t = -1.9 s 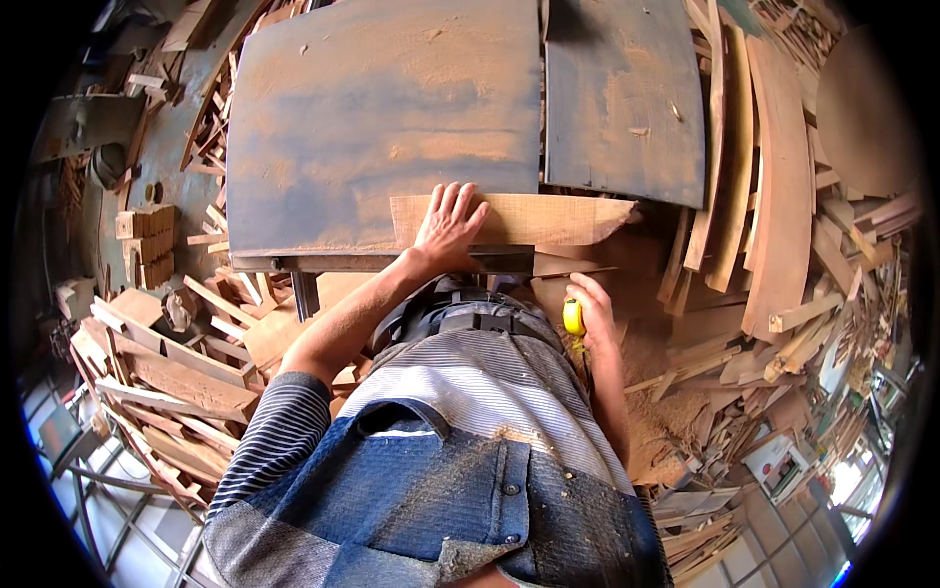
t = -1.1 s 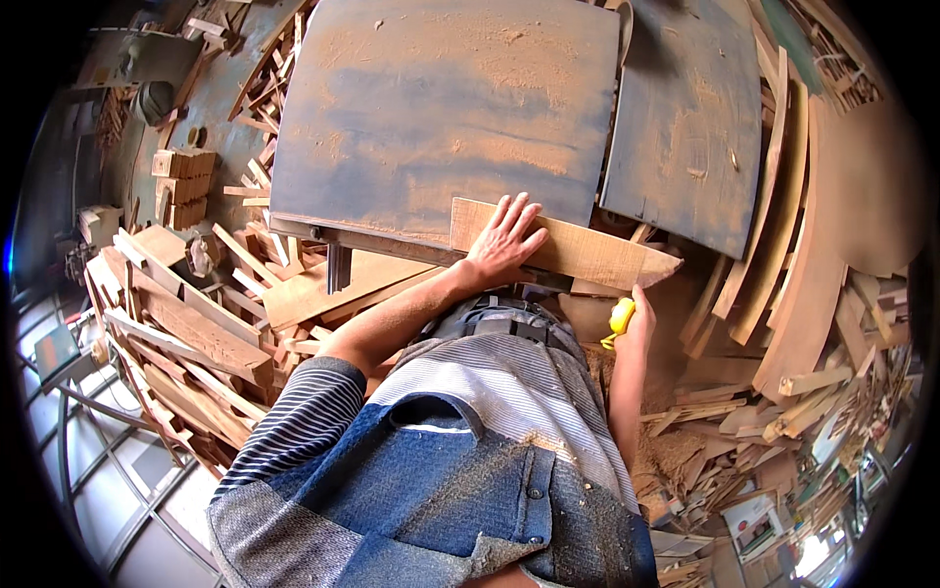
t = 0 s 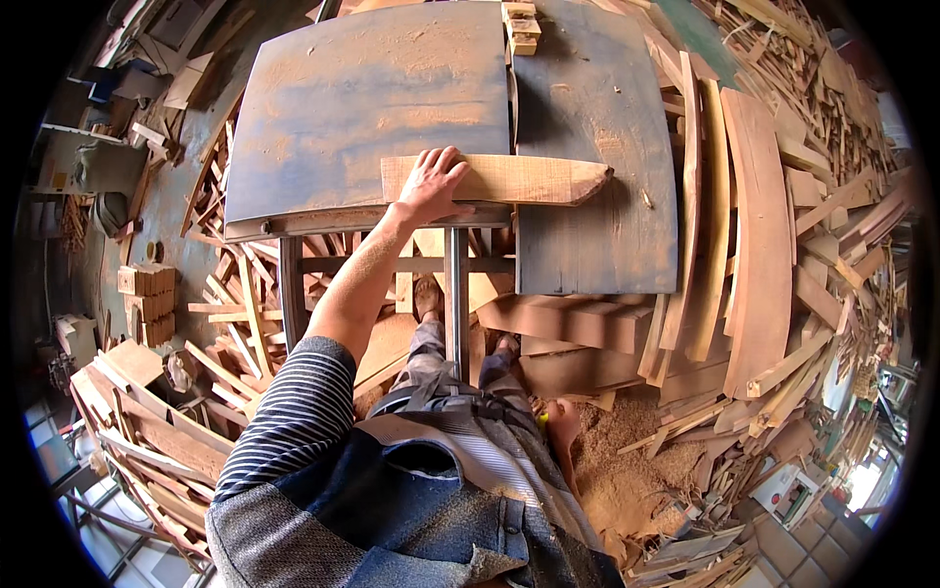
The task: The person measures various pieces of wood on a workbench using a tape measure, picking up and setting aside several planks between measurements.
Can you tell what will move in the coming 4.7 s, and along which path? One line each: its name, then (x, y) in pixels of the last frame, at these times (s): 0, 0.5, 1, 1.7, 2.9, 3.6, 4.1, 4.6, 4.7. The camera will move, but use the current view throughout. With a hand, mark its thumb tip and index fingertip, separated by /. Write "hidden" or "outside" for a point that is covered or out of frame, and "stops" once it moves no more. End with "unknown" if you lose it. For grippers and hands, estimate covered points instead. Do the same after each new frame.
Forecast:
yellow tape measure: (543, 420) (546, 417) (587, 367) (611, 166) (586, 356) (539, 374) (540, 376) (557, 392) (562, 391)
short pale wooden board: (482, 179) (484, 124) (465, 107) (475, 197) (477, 218) (487, 229) (583, 264) (621, 316) (628, 324)
pointed wooden offcut: hidden hidden (562, 119) (568, 128) (597, 298) hidden hidden hidden hidden
grey sliding saw table: (374, 106) (391, 70) (394, 60) (402, 134) (380, 147) (392, 127) stops
left hand: (467, 206)/(464, 165) (472, 149)/(471, 111) (475, 132)/(476, 95) (491, 250)/(486, 211) (480, 244)/(462, 199) (480, 250)/(465, 221) (570, 302)/(553, 272) (589, 324)/(589, 306) (588, 320)/(586, 308)
right hand: (551, 401)/(555, 399) (553, 398)/(558, 398) (595, 340)/(601, 336) (589, 160)/(599, 113) (588, 327)/(599, 307) (537, 336)/(531, 330) (548, 344)/(550, 317) (574, 361)/(560, 349) (579, 360)/(564, 349)

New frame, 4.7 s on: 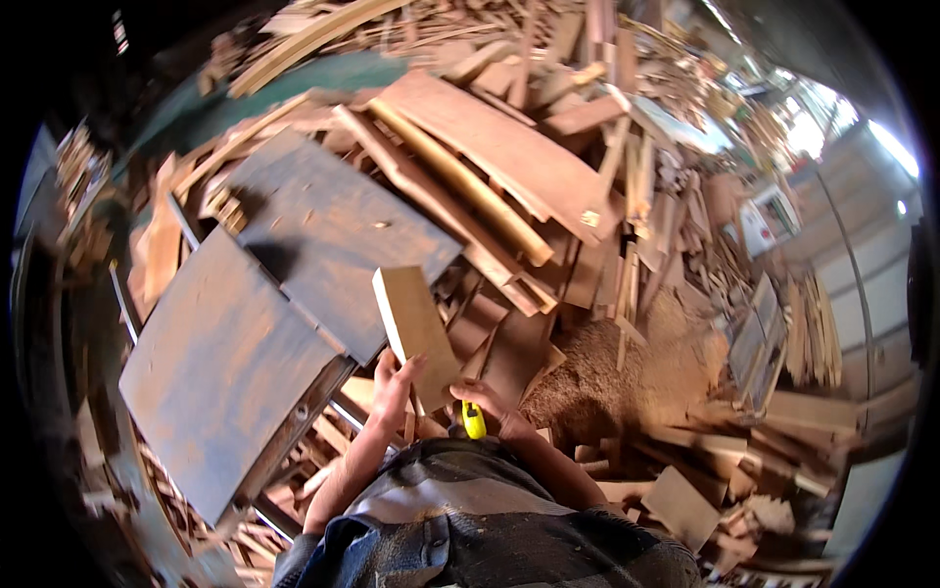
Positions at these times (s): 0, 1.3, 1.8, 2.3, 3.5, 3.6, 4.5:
yellow tape measure: (473, 419) (524, 420) (516, 457) (612, 318) (592, 272) (589, 273) (581, 260)
short pale wooden board: (417, 335) (540, 367) (546, 428) (680, 135) (576, 114) stops
left hand: (419, 359)/(417, 352) (399, 418)/(390, 421) (418, 418)/(406, 420) (422, 414)/(410, 414) (430, 460)/(422, 465) (431, 464)/(424, 469) (425, 453)/(415, 454)
right hand: (451, 388)/(441, 392) (535, 392)/(526, 400) (564, 445)/(559, 447) (626, 282)/(614, 282) (604, 246)/(598, 250) (601, 243)/(595, 245) (597, 231)/(580, 237)

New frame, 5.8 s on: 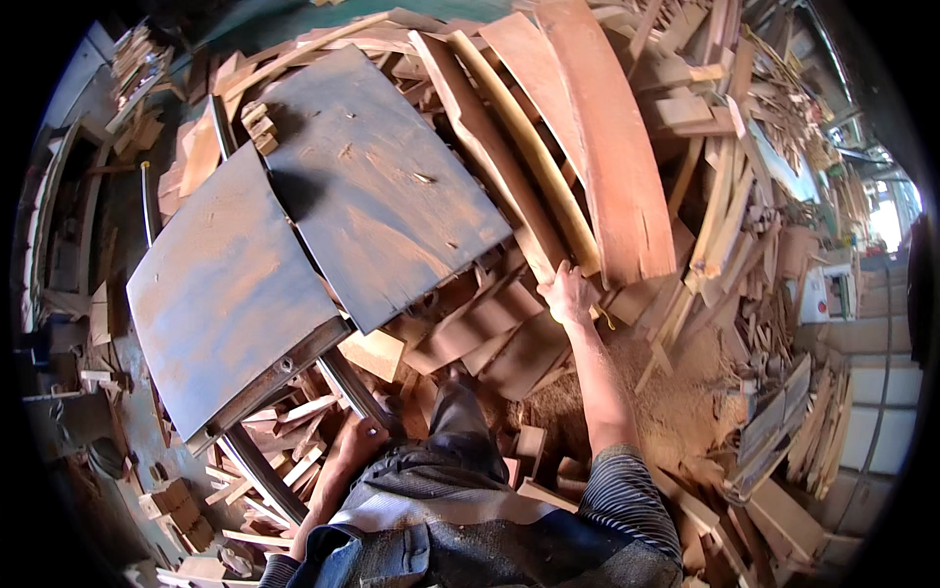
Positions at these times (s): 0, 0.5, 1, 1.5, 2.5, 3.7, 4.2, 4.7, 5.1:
yellow tape measure: (590, 310) (586, 288) (629, 335) (606, 354) (560, 387) (557, 272) (521, 278) (544, 310) (593, 336)
long wide plank with angled edge: (492, 154) (510, 161) (513, 203) (562, 325) (285, 344) (270, 359) (308, 355) (352, 365) (395, 370)
grey sliding saw table: (232, 294) (232, 294) (232, 294) (232, 294) (232, 294) (242, 353) (277, 367) (273, 358) (266, 346)
left hand: (385, 433)/(379, 432) (393, 440)/(385, 435) (416, 415)/(411, 403) (515, 255)/(558, 272) (225, 380)/(252, 351) (297, 455)/(277, 447) (214, 452)/(203, 457) (234, 468)/(227, 469) (245, 457)/(232, 456)
right hand: (539, 286)/(564, 269) (568, 266)/(581, 260) (600, 308)/(626, 314) (585, 532)/(590, 529) (530, 351)/(544, 349) (529, 250)/(528, 236) (497, 254)/(500, 248) (525, 279)/(524, 272) (583, 306)/(586, 305)

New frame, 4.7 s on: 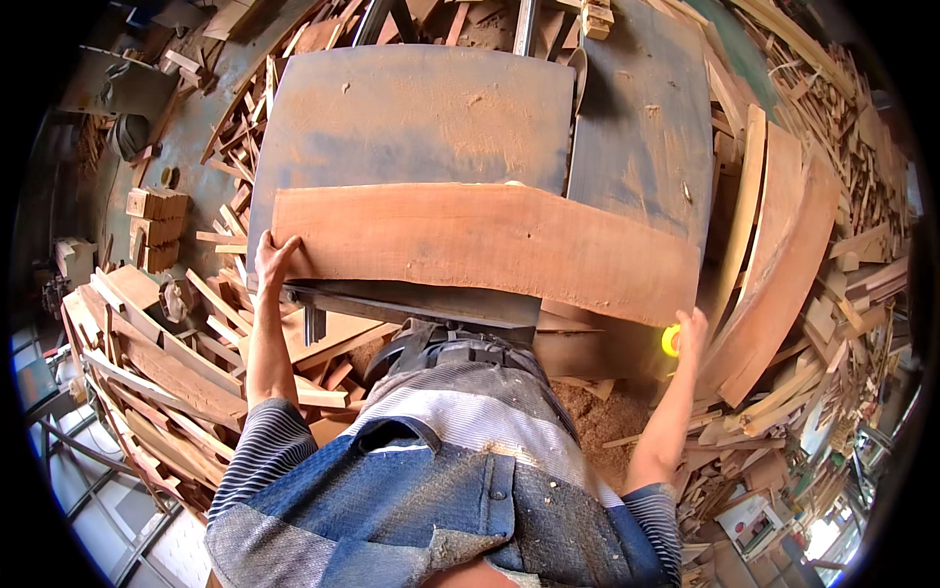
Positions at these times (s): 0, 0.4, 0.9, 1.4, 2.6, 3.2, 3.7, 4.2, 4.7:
yellow tape measure: (673, 341) (672, 384) (678, 382) (558, 344) (698, 344) (699, 341) (687, 355) (680, 347) (663, 345)
long wide plank with angled edge: (492, 240) (507, 271) (513, 275) (508, 271) stops
left hand: (299, 236)/(284, 231) (326, 236)/(305, 223) (335, 242)/(311, 228) (480, 270)/(479, 249) (315, 192)/(312, 201) (312, 187)/(311, 198) (323, 194)/(320, 205) (318, 198)/(317, 203) (315, 199)/(315, 203)
right hand: (683, 312)/(682, 306) (687, 361)/(685, 360) (695, 361)/(694, 363) (559, 305)/(555, 286) (704, 323)/(704, 330) (707, 320)/(709, 326) (695, 331)/(696, 337) (689, 321)/(690, 330) (670, 317)/(670, 322)

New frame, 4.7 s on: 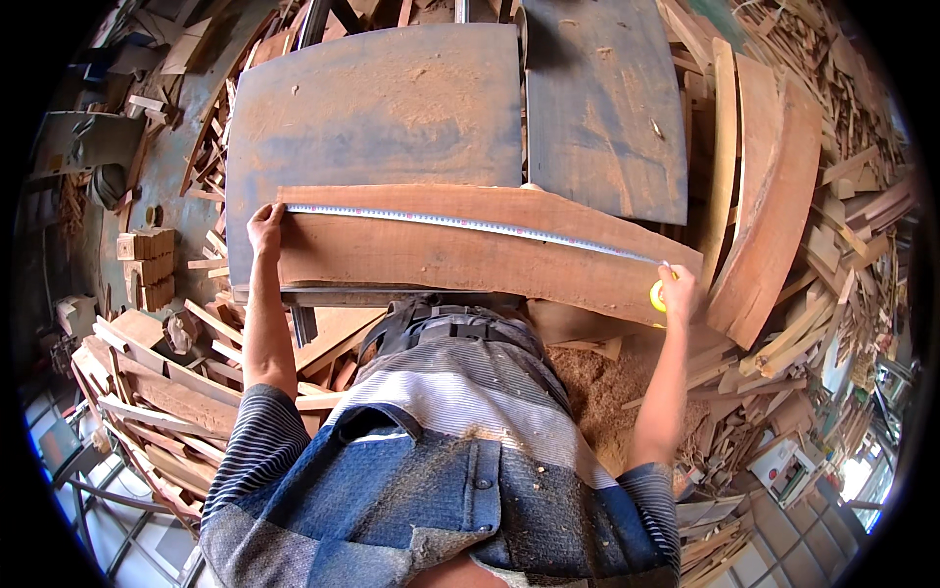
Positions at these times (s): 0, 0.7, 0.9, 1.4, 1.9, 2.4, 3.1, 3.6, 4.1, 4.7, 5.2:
yellow tape measure: (660, 295) (603, 282) (603, 270) (550, 293) (515, 312) (559, 327) (616, 335) (628, 314) (640, 309) (638, 270) (638, 262)
long wide plank with angled edge: (489, 241) (483, 240) (486, 240) (485, 241) (487, 242) (484, 240) (490, 242) (498, 224) (512, 215) (507, 162) (508, 154)
grey sliding saw table: (378, 148) (378, 148) (378, 148) (378, 148) (378, 148) (378, 148) (378, 148) (378, 143) (391, 139) (385, 92) (386, 97)
left hand: (282, 203)/(283, 207) (280, 205)/(282, 209) (282, 204)/(282, 205) (279, 206)/(281, 209) (265, 196)/(254, 194) (271, 213)/(262, 211) (294, 240)/(273, 239) (393, 283)/(380, 243) (422, 263)/(416, 237) (426, 210)/(413, 177) (430, 209)/(414, 174)
right hand: (662, 265)/(663, 271) (603, 248)/(607, 256) (603, 236)/(610, 244) (535, 266)/(539, 261) (494, 286)/(494, 283) (550, 298)/(553, 277) (639, 304)/(630, 311) (648, 283)/(638, 289) (655, 276)/(645, 282) (653, 232)/(646, 234) (652, 226)/(646, 228)

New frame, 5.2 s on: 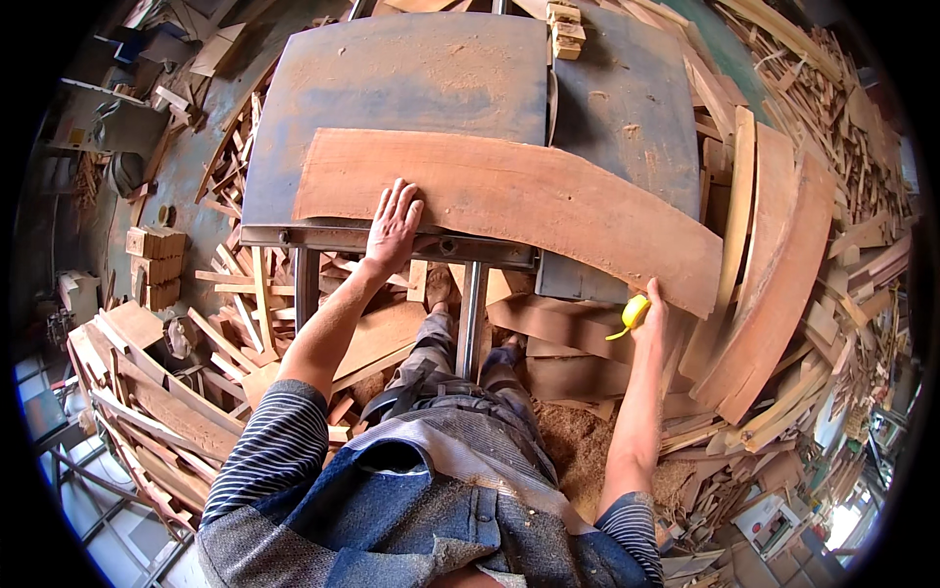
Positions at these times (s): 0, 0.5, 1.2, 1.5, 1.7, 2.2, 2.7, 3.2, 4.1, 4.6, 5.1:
yellow tape measure: (636, 312) (649, 309) (643, 315) (641, 316) (643, 319) (630, 343) (633, 321) (636, 308) (636, 314) (635, 309) (632, 304)
long wide plank with angled edge: (517, 191) (515, 182) (512, 211) (510, 214) (513, 215) (511, 228) (516, 206) (511, 194) stops
grey sliding saw table: (404, 121) (402, 122) (403, 139) (397, 154) (402, 155) (401, 143) (412, 125) (402, 123) (406, 115) (417, 105) (411, 106)
left hand: (431, 238)/(419, 201) (436, 184)/(416, 154) (430, 180)/(415, 158) (444, 270)/(423, 223) (433, 283)/(419, 237) (422, 260)/(418, 245) (434, 248)/(418, 218) (436, 243)/(424, 210) (435, 243)/(420, 213) (431, 232)/(416, 201) (398, 152)/(373, 124)
right hand: (654, 276)/(647, 277) (666, 274)/(657, 279) (658, 282)/(652, 288) (659, 284)/(651, 284) (661, 285)/(655, 286) (649, 312)/(646, 310) (652, 290)/(648, 291) (657, 277)/(651, 276) (660, 279)/(653, 282) (654, 275)/(647, 279) (651, 272)/(645, 277)

